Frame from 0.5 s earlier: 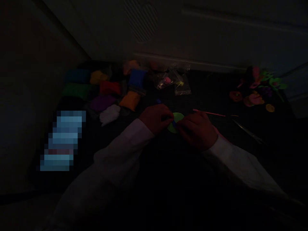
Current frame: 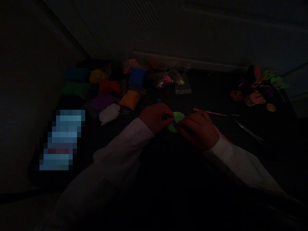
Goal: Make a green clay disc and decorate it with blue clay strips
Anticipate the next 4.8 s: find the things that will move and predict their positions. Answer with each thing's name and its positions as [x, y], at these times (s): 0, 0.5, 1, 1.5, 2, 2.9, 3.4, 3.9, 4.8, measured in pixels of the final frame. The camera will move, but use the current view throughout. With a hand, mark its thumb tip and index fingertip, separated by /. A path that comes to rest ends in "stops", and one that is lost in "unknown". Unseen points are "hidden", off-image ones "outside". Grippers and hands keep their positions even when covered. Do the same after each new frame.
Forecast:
blue clay strip: [173, 121] [173, 122] [173, 122] [174, 115] [174, 117] [179, 113] [179, 113] [181, 113] [186, 106]
left hand: [173, 120]/[174, 118] [174, 121]/[174, 118] [174, 121]/[173, 118] [171, 123]/[174, 115] [174, 109]/[171, 103] [180, 117]/[179, 106] [181, 116]/[179, 104] [181, 114]/[177, 99] [175, 103]/[177, 93]
right hand: [181, 128]/[178, 126] [179, 128]/[178, 126] [179, 129]/[177, 127] [182, 118]/[180, 117] [184, 126]/[178, 121] [183, 119]/[182, 115] [184, 119]/[182, 117] [186, 118]/[185, 117] [196, 111]/[193, 112]

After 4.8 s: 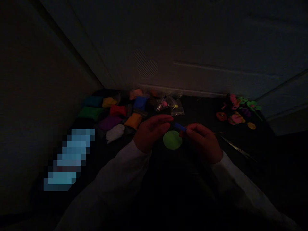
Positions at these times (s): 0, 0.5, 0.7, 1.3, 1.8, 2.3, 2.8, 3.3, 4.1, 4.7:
blue clay strip: [179, 127] [222, 100] [230, 100] [218, 96] [220, 92] [216, 96] [217, 96] [216, 97] [218, 101] [209, 101]
left hand: [170, 125]/[172, 117] [225, 113]/[230, 90] [221, 107]/[230, 95] [213, 110]/[232, 89] [210, 105]/[228, 86] [215, 106]/[230, 85] [212, 104]/[229, 91] [213, 106]/[233, 94] [206, 112]/[222, 102] [201, 111]/[209, 98]
right hand: [187, 131]/[185, 132] [238, 118]/[238, 110] [236, 119]/[243, 95] [222, 111]/[225, 97] [220, 113]/[230, 83] [223, 111]/[229, 94] [221, 115]/[228, 92] [226, 109]/[225, 96] [218, 106]/[218, 101] [215, 109]/[211, 103]

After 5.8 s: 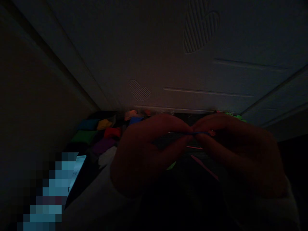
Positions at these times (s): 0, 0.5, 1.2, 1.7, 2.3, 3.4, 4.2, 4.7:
left hand: [189, 142]/[195, 132] [187, 140]/[193, 132] [189, 140]/[192, 127] [189, 136]/[190, 130] [188, 137]/[191, 130] [188, 137]/[190, 130] [193, 137]/[192, 128] [193, 135]/[193, 130]
right hand: [200, 139]/[195, 134] [202, 138]/[198, 133] [201, 139]/[198, 134] [204, 137]/[197, 135] [203, 138]/[198, 133] [208, 133]/[201, 129] [201, 135]/[197, 130] [199, 137]/[196, 129]

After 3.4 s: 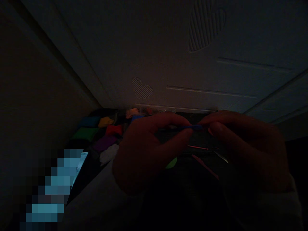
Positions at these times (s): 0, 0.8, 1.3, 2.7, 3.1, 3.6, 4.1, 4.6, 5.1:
right hand: [210, 130]/[203, 125] [203, 132]/[199, 127] [201, 134]/[198, 126] [202, 134]/[199, 127] [202, 134]/[200, 127] [204, 133]/[202, 128] [206, 133]/[203, 127] stops

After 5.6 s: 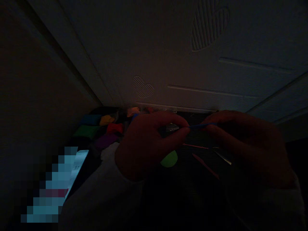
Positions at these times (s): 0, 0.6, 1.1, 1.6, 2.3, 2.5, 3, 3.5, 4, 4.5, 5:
left hand: [189, 131]/[190, 129] [185, 132]/[186, 128] [195, 130]/[195, 125] [192, 131]/[194, 129] [192, 132]/[194, 128] [196, 133]/[198, 117] [196, 130]/[199, 125] [195, 130]/[201, 123] [192, 128]/[197, 126] [191, 127]/[193, 123] [197, 129]/[197, 128]
right hand: [207, 131]/[204, 125] [209, 131]/[207, 123] [203, 133]/[199, 126] [202, 132]/[199, 128] [201, 133]/[197, 130] [203, 129]/[199, 126] [202, 130]/[200, 127] [203, 128]/[200, 125] [205, 127]/[201, 126] [206, 126]/[201, 126] [208, 126]/[200, 127]

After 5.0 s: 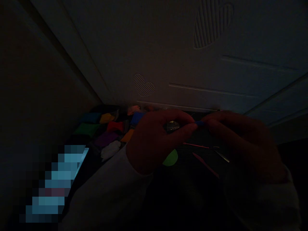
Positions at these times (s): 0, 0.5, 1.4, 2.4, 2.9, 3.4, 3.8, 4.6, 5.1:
blue clay strip: [199, 123] [199, 124] [200, 124] [200, 124] [198, 124] [196, 125] [196, 126] [195, 126] [193, 127]
left hand: [197, 128]/[197, 127] [196, 127]/[197, 128] [198, 128]/[197, 128] [198, 128]/[197, 127] [194, 127]/[195, 126] [196, 130]/[195, 124] [190, 131]/[191, 131] [190, 131]/[191, 128] [188, 131]/[190, 131]
right hand: [208, 125]/[200, 125] [205, 127]/[200, 126] [203, 128]/[200, 126] [204, 126]/[200, 126] [207, 123]/[204, 124] [205, 127]/[203, 127] [203, 129]/[202, 122] [199, 129]/[197, 124] [197, 131]/[195, 128]

